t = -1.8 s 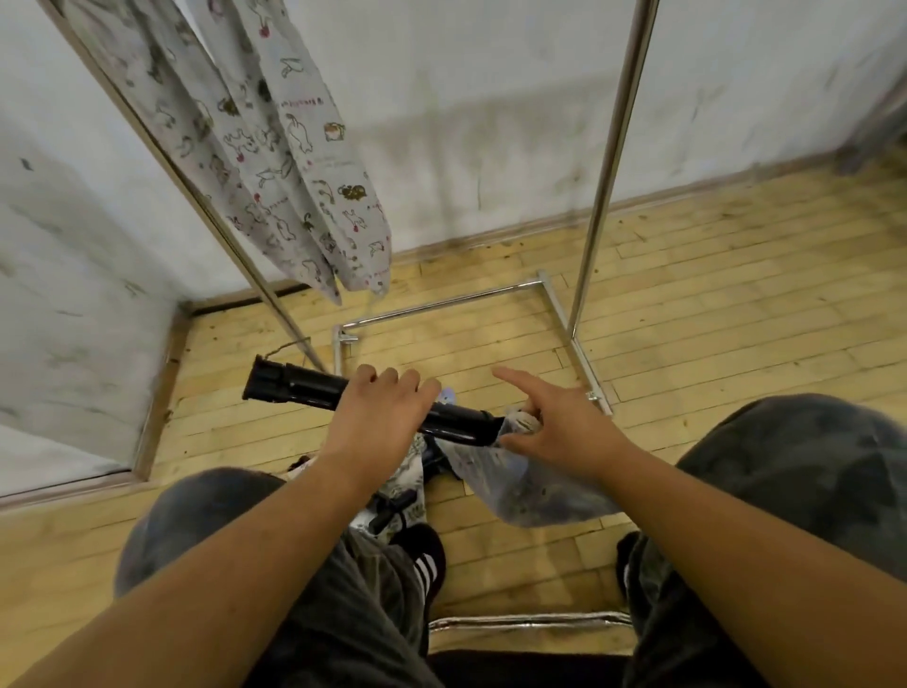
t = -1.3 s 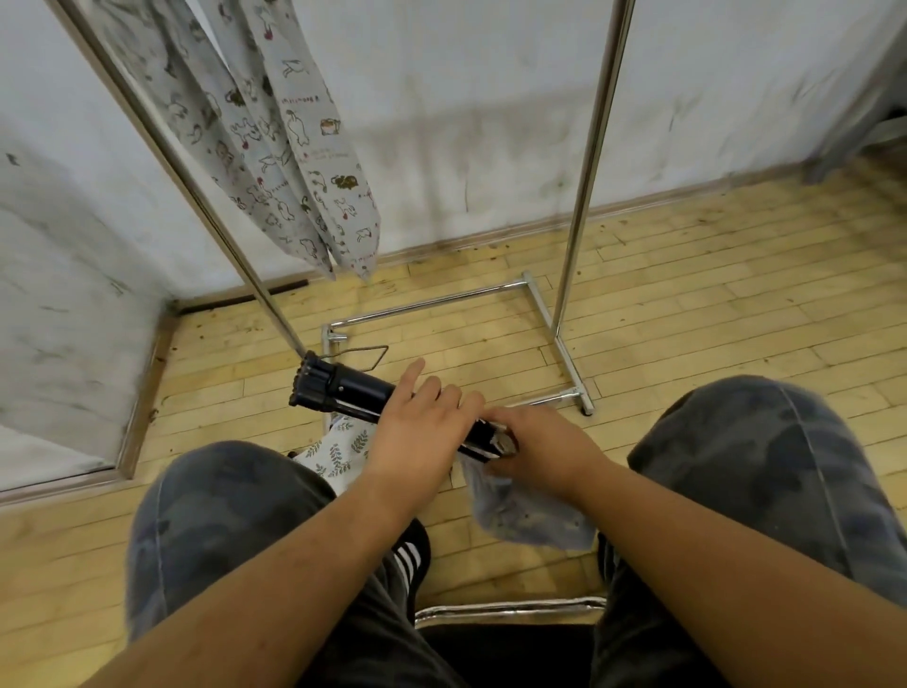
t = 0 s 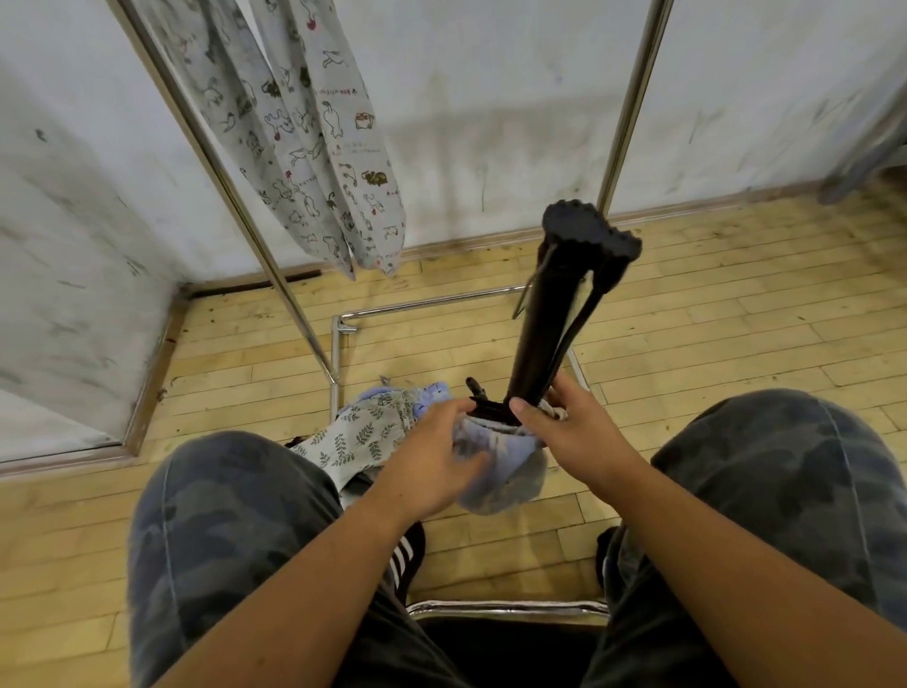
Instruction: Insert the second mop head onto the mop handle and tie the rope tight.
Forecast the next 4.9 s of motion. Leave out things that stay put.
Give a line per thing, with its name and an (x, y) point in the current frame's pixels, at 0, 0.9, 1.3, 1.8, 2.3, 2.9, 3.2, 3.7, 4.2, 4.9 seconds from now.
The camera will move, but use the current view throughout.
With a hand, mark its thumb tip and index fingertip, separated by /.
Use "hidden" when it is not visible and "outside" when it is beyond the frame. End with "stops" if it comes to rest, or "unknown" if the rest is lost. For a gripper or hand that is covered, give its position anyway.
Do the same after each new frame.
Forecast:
black hand air pump: (547, 315) (572, 308) (592, 304) (568, 302) (563, 309) (600, 343) (621, 349) (610, 363) (608, 378) (612, 376)
blue floral drawstring bag: (500, 464) (517, 464) (501, 462) (491, 442) (504, 469) (492, 471) (486, 458) (460, 461) (478, 471) (481, 468)
left hand: (492, 447)/(478, 398) (493, 449)/(484, 463) (448, 449)/(456, 413) (437, 437)/(460, 395) (449, 455)/(439, 479) (463, 462)/(452, 412) (478, 469)/(450, 402) (453, 453)/(440, 400) (475, 443)/(462, 398) (466, 440)/(459, 387)
right hand: (513, 402)/(509, 378) (524, 383)/(526, 364) (534, 375)/(536, 357) (542, 376)/(546, 347) (537, 375)/(542, 350) (524, 387)/(530, 371) (524, 385)/(535, 369) (511, 390)/(510, 373) (513, 397)/(506, 383) (528, 382)/(524, 384)

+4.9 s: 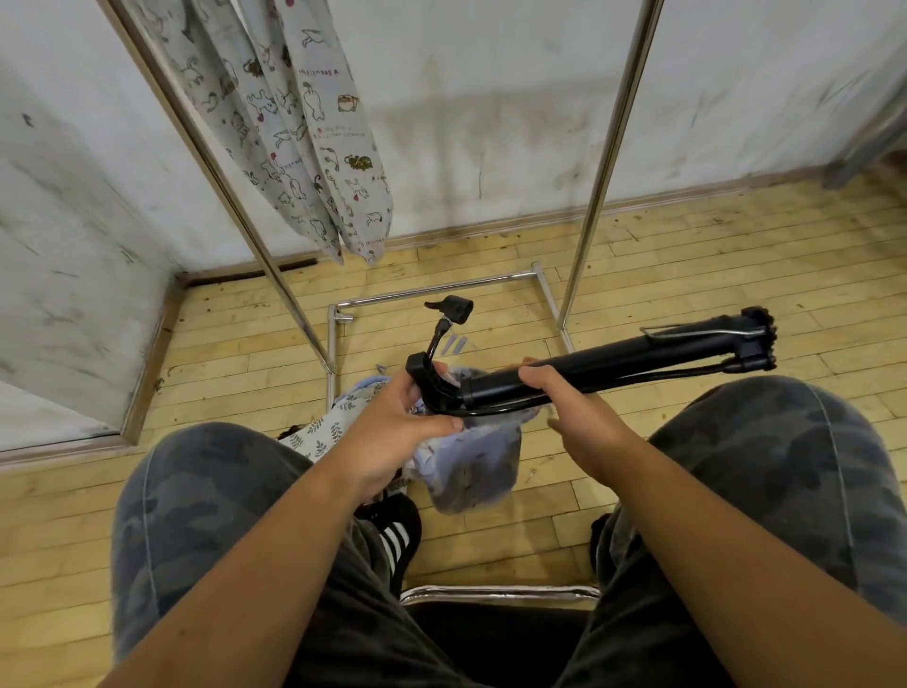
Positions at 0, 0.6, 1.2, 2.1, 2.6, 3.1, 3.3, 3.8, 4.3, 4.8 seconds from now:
black hand air pump: (602, 365) (606, 358) (605, 351) (590, 361) (581, 356) (572, 368) (570, 380) (554, 377) (506, 412) (509, 411)
left hand: (456, 429)/(449, 376) (458, 433)/(450, 378) (437, 428)/(440, 370) (396, 400)/(410, 396) (409, 384)/(425, 382) (406, 378)/(424, 372) (407, 377)/(419, 370) (420, 385)/(441, 369) (432, 380)/(444, 375) (406, 422)/(417, 425)
right hand: (518, 371)/(515, 373) (521, 377)/(507, 386) (512, 382)/(513, 384) (494, 412)/(497, 400) (496, 413)/(501, 407) (487, 432)/(488, 417) (486, 433)/(485, 418) (493, 438)/(493, 419) (484, 438)/(501, 429) (497, 430)/(513, 428)

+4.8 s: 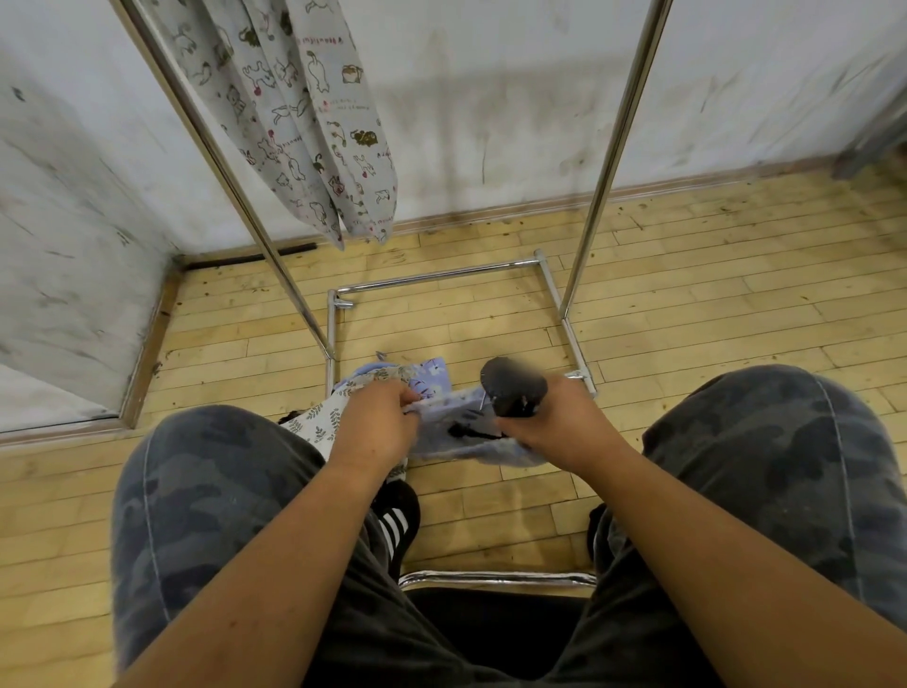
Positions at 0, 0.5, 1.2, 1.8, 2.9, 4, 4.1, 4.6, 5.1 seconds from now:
black hand air pump: (512, 399) (515, 405) (511, 403) (495, 420) (466, 418) (466, 423) stops
blue floral drawstring bag: (468, 437) (469, 431) (479, 448) (489, 468) (473, 452) (483, 447) (489, 444) (469, 461) (474, 463)
left hand: (406, 408)/(418, 412) (440, 396)/(437, 383) (454, 382)/(459, 393) (476, 392)/(473, 419) (448, 384)/(414, 394) (446, 392)/(413, 400) (450, 395)/(415, 404) (459, 402)/(424, 412) (451, 397)/(422, 410)
right hand: (500, 418)/(516, 416) (502, 417)/(518, 415) (485, 409)/(487, 373) (474, 434)/(477, 412) (552, 402)/(525, 378) (527, 381)/(528, 374) (519, 381)/(518, 373) (498, 391)/(488, 388) (497, 381)/(485, 380)

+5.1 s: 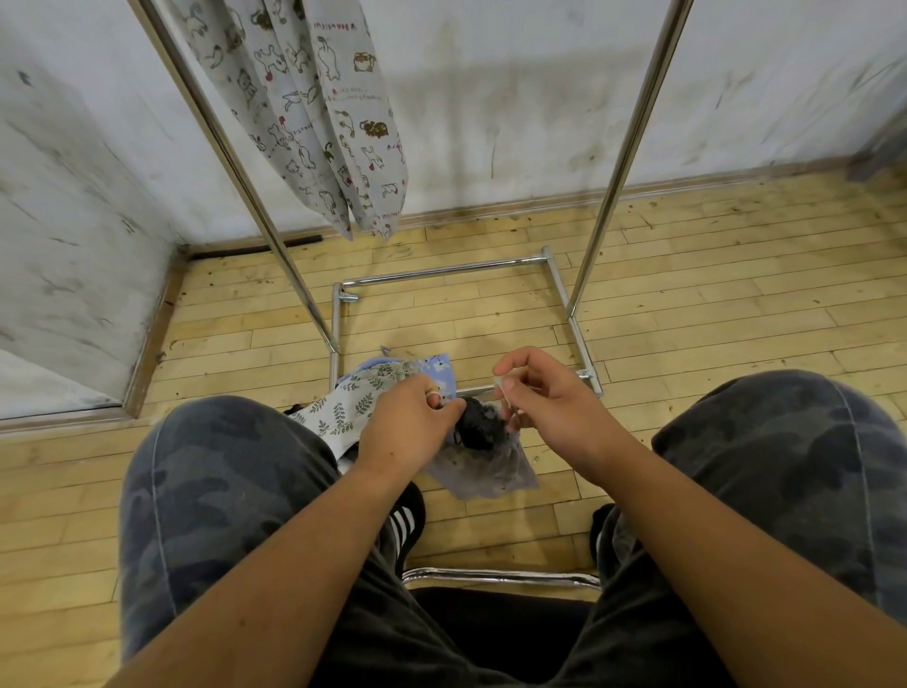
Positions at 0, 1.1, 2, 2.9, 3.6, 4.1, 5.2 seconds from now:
black hand air pump: (478, 427) (476, 439) (488, 433) (486, 455) (481, 449) (488, 467) hidden
blue floral drawstring bag: (482, 464) (463, 461) (479, 467) (484, 478) (470, 471) (465, 484) hidden
left hand: (458, 396)/(429, 408) (472, 394)/(473, 401) (485, 393)/(481, 390) (493, 397)/(498, 406) (478, 388)/(501, 411) (500, 414)/(505, 425) (511, 427)/(507, 458)
right hand: (506, 380)/(495, 380) (484, 421)/(482, 377) (480, 436)/(496, 413) (478, 426)/(498, 422) (478, 410)/(474, 401) (491, 425)/(468, 398) (498, 435)/(476, 419)

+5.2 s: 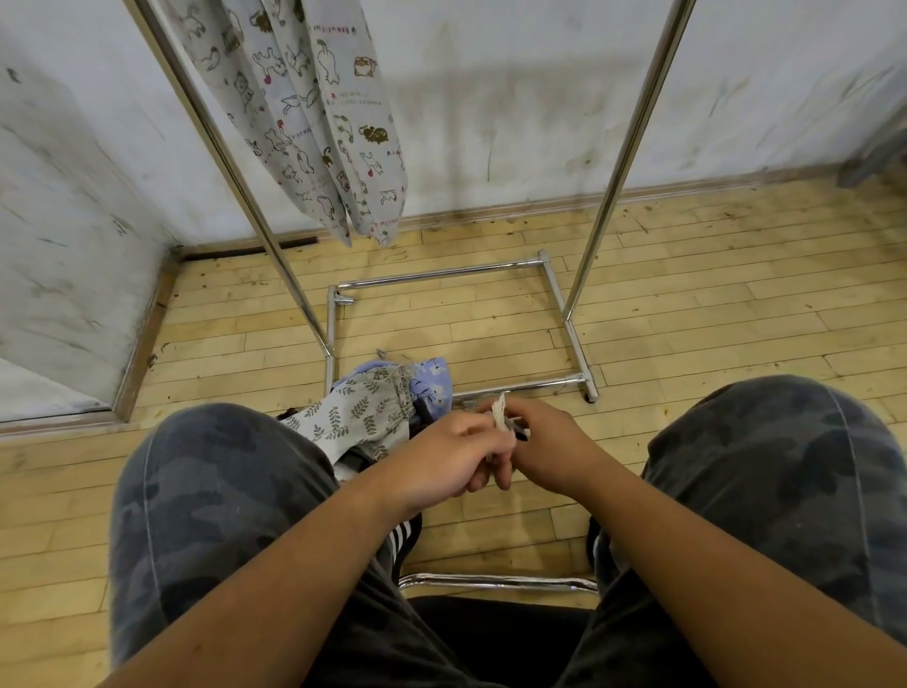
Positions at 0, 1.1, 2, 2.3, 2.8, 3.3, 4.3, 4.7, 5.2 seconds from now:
black hand air pump: hidden (485, 453) (491, 443) (481, 426) (470, 379) (454, 362) (421, 272) (395, 97) outside
blue floral drawstring bag: hidden (475, 481) (477, 453) (493, 448) (488, 418) (474, 429) (421, 357) (405, 212) (392, 9)
left hand: (511, 434)/(508, 466) (480, 378)/(497, 403) (496, 394)/(488, 428) (496, 374)/(492, 402) (468, 324)/(475, 332) (469, 354)/(479, 323) (410, 172)/(426, 191) outside outside
right hand: (497, 442)/(476, 426) (470, 418)/(459, 416) (478, 401)/(467, 368) (479, 379)/(468, 373) (473, 327)/(494, 350) (455, 315)/(458, 339) (414, 162)/(409, 191) outside outside

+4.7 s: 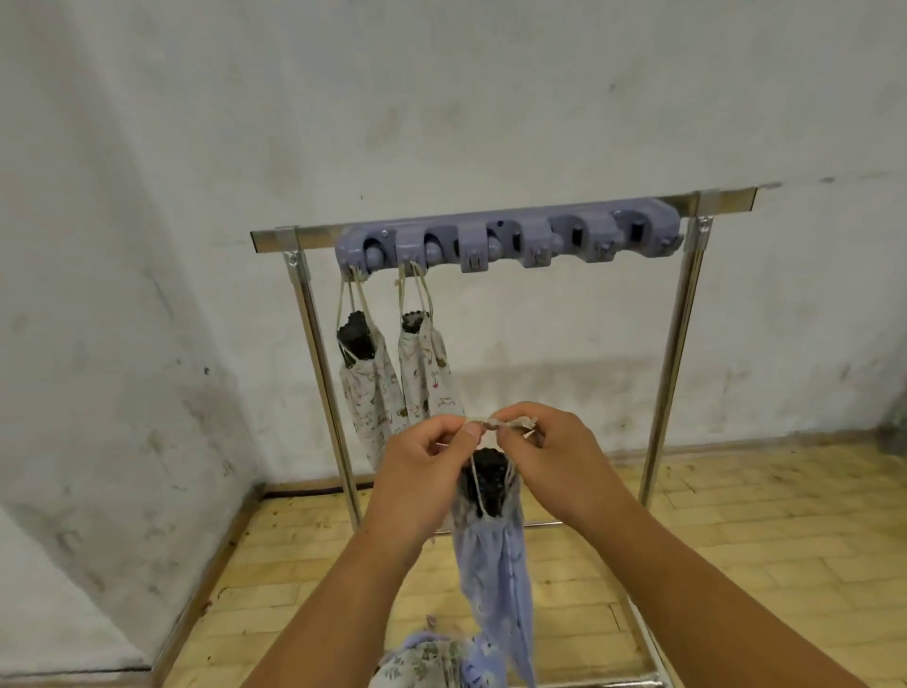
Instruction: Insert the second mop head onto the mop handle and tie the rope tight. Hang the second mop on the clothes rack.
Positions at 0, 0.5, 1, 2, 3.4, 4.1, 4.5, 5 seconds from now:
black hand air pump: (488, 485) (478, 373) (476, 322) (470, 332) hidden hidden hidden hidden
blue floral drawstring bag: (495, 575) (491, 451) (492, 390) (490, 409) hidden hidden hidden hidden
white leaf-print drawstring bag: (422, 665) (422, 665) (422, 665) (422, 665) (422, 665) (422, 665) (460, 653) (483, 633)
left hand: (478, 422)/(488, 429) (464, 300)/(477, 308) (459, 252)/(474, 254) (468, 424)/(471, 429) (463, 661)/(461, 655) outside outside (421, 665)/(421, 663)
right hand: (501, 428)/(486, 429) (491, 308)/(487, 327) (490, 259)/(480, 266) (501, 477)/(511, 497) outside outside outside outside

